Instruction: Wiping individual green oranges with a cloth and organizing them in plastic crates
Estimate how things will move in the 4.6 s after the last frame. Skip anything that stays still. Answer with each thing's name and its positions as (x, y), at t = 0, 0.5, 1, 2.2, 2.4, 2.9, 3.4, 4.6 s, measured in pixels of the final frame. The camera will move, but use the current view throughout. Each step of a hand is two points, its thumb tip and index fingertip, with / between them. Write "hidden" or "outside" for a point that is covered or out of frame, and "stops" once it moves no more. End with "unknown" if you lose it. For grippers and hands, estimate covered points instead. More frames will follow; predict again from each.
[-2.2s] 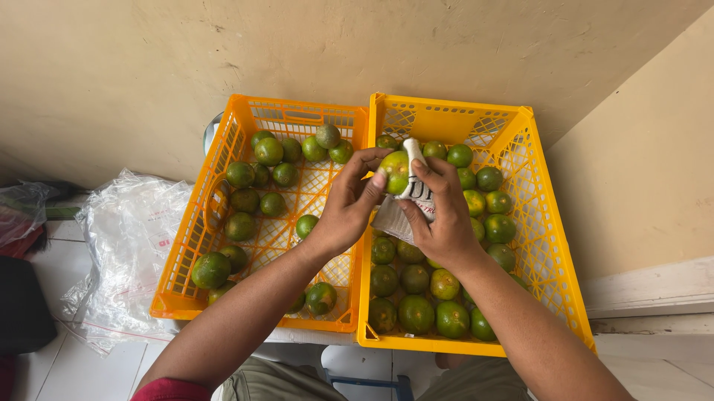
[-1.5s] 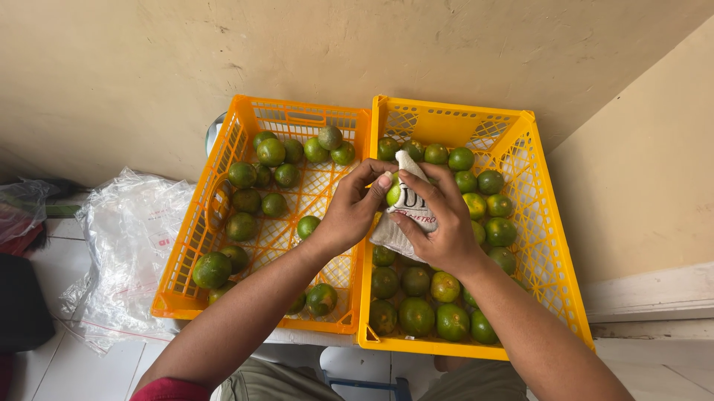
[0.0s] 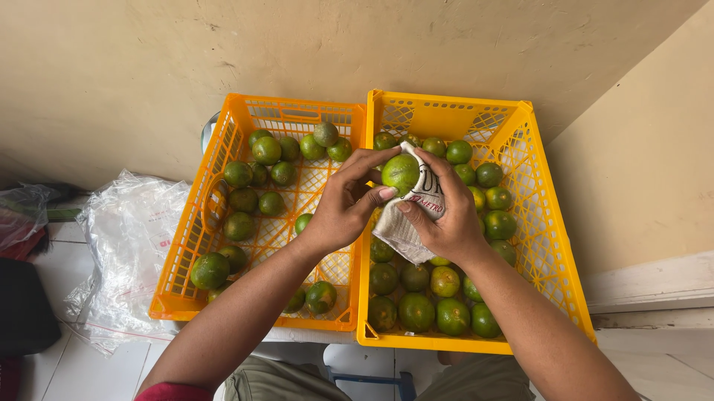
white printed cloth: (411, 212) (412, 206) (401, 213) (404, 202) (404, 209) (406, 206) (414, 198) (404, 201)
left hand: (389, 185)/(393, 149) (397, 186)/(401, 158) (391, 178)/(395, 162) (379, 170)/(387, 160) (396, 186)/(391, 165) (384, 170)/(390, 157) (364, 166)/(379, 158) (380, 171)/(388, 143)
right hand: (401, 200)/(418, 150) (399, 200)/(420, 152) (391, 207)/(402, 160) (389, 205)/(396, 159) (393, 206)/(408, 152) (408, 192)/(407, 170) (415, 189)/(409, 162) (406, 197)/(394, 171)

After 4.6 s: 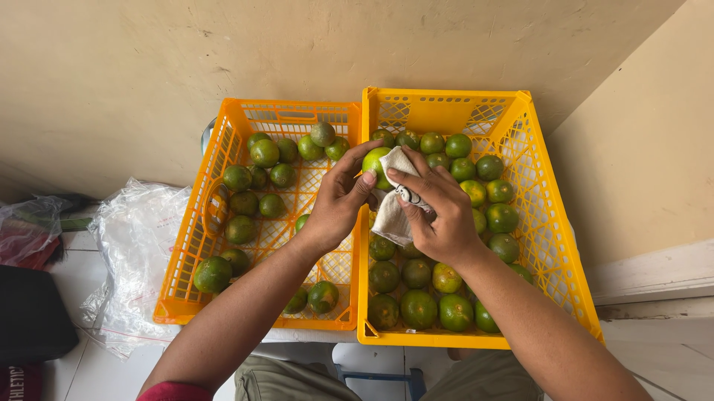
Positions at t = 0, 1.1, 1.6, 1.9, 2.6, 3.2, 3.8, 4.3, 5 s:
glossy bright green orange: (380, 167) (385, 168) (393, 177) (387, 177) (387, 177) (387, 178) (392, 177) (362, 150) (330, 148)
white printed cloth: (396, 198) (395, 195) (397, 210) (392, 204) (400, 202) (399, 200) (408, 199) (403, 176) (362, 198)
left hand: (373, 169)/(380, 140) (375, 175)/(378, 142) (386, 185)/(392, 146) (374, 170)/(381, 157) (367, 169)/(381, 159) (370, 169)/(386, 162) (393, 188)/(390, 163) (362, 155)/(351, 140) (331, 142)/(317, 141)
right hand: (398, 194)/(385, 168) (405, 187)/(397, 148) (406, 192)/(405, 144) (393, 198)/(392, 156) (389, 199)/(392, 154) (390, 200)/(387, 163) (397, 200)/(395, 156) (428, 167)/(415, 143) (379, 201)/(377, 170)

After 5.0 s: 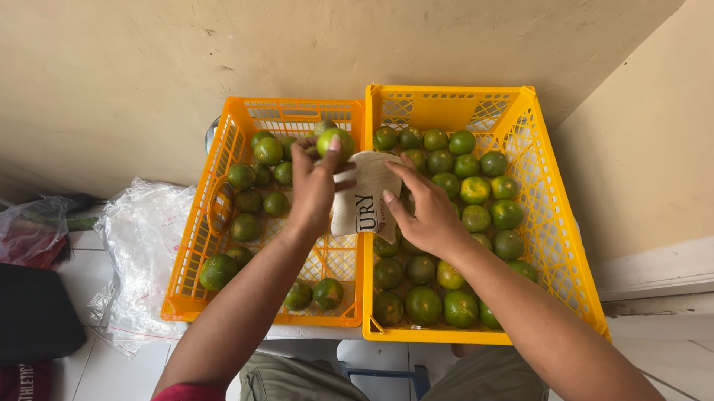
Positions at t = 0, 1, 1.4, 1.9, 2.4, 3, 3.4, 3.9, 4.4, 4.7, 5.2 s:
glossy bright green orange: (335, 146) (395, 171) (402, 173) (407, 176) (412, 172) (496, 127) (489, 133) stops
left hand: (335, 139)/(322, 139) (398, 189)/(390, 147) (400, 189)/(393, 152) (402, 190)/(394, 158) (410, 190)/(389, 171) (474, 163)/(475, 139) (468, 169)/(469, 138) stops
right hand: (384, 198)/(382, 167) (402, 177)/(401, 151) (403, 177)/(408, 156) (407, 176)/(408, 157) (417, 171)/(416, 150) (491, 129)/(498, 113) (489, 131)/(494, 124) (494, 144)/(493, 132) (492, 158)/(492, 131) (495, 162)/(496, 134) (494, 170)/(494, 134)

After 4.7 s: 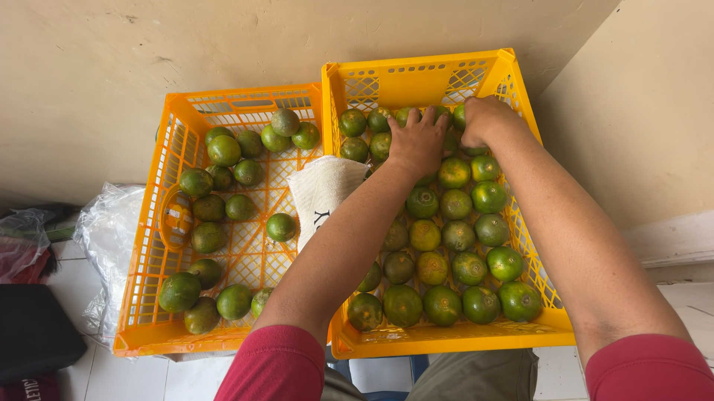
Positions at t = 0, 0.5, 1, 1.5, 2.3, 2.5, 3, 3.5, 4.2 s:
left hand: (447, 155)/(443, 119) (448, 155)/(444, 119) (448, 157)/(445, 120) (448, 156)/(445, 121) (450, 152)/(447, 125) (446, 143)/(444, 121) (380, 123)/(386, 88) (222, 236)/(221, 219) (219, 246)/(220, 228)
right hand: (473, 142)/(472, 108) (474, 149)/(472, 107) (479, 148)/(470, 102) (471, 149)/(471, 103) (469, 145)/(470, 101) (468, 140)/(467, 98) (390, 133)/(391, 91) (232, 226)/(237, 199) (236, 242)/(229, 214)

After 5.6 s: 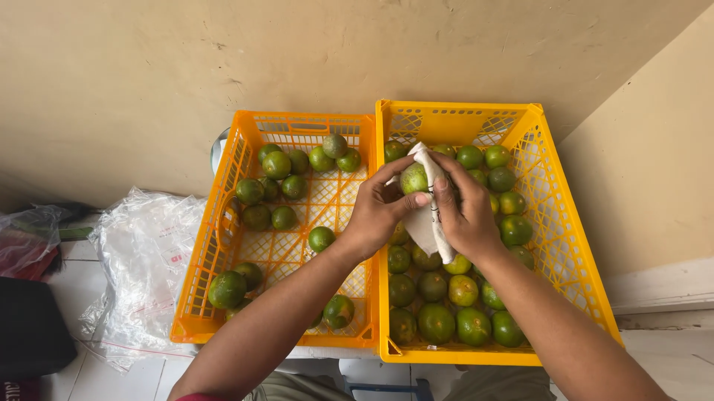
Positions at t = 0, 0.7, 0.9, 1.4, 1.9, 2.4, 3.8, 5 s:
white printed cloth: (427, 208) (430, 211) (433, 218) (432, 222) (432, 222) (431, 222) (432, 224) (419, 211)
left hand: (429, 197)/(418, 158) (407, 182)/(413, 164) (417, 195)/(414, 157) (422, 204)/(411, 157) (402, 178)/(418, 158) (419, 195)/(423, 160) (421, 202)/(421, 164) (385, 176)/(396, 163)
right hand: (439, 177)/(425, 152) (428, 192)/(426, 156) (451, 183)/(436, 151) (450, 187)/(436, 156) (462, 187)/(434, 159) (456, 189)/(434, 157) (462, 190)/(438, 161) (421, 206)/(416, 168)

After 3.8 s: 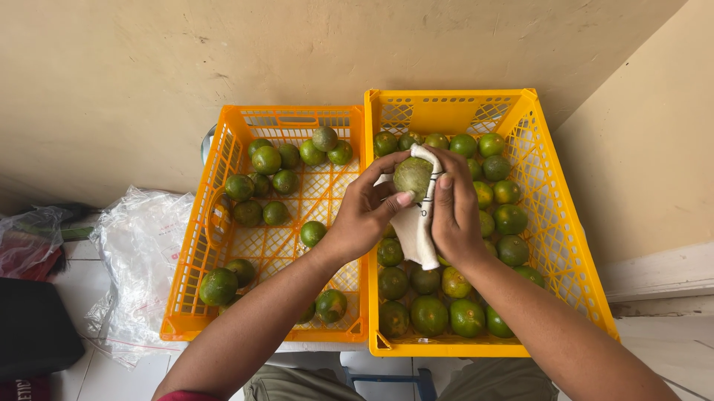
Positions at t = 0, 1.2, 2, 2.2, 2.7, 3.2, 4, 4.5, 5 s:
white printed cloth: (419, 215) (405, 202) (416, 220) (400, 205) (399, 207) (401, 208) (414, 214) (400, 216) (411, 217)
dull mottled green orange: (413, 178) (394, 171) (412, 184) (399, 184) (396, 180) (398, 180) (409, 181) (398, 179) (406, 173)
left hand: (409, 192)/(409, 153) (372, 167)/(384, 153) (402, 186)/(409, 159) (379, 170)/(391, 161) (378, 171)/(388, 160) (373, 167)/(388, 156) (413, 197)/(411, 162) (375, 165)/(395, 186) (403, 188)/(406, 152)
right hand: (448, 178)/(424, 149) (407, 196)/(400, 158) (443, 182)/(419, 149) (405, 197)/(394, 162) (404, 199)/(394, 160) (401, 200)/(395, 164) (439, 190)/(423, 150) (407, 199)/(415, 149) (431, 184)/(420, 144)

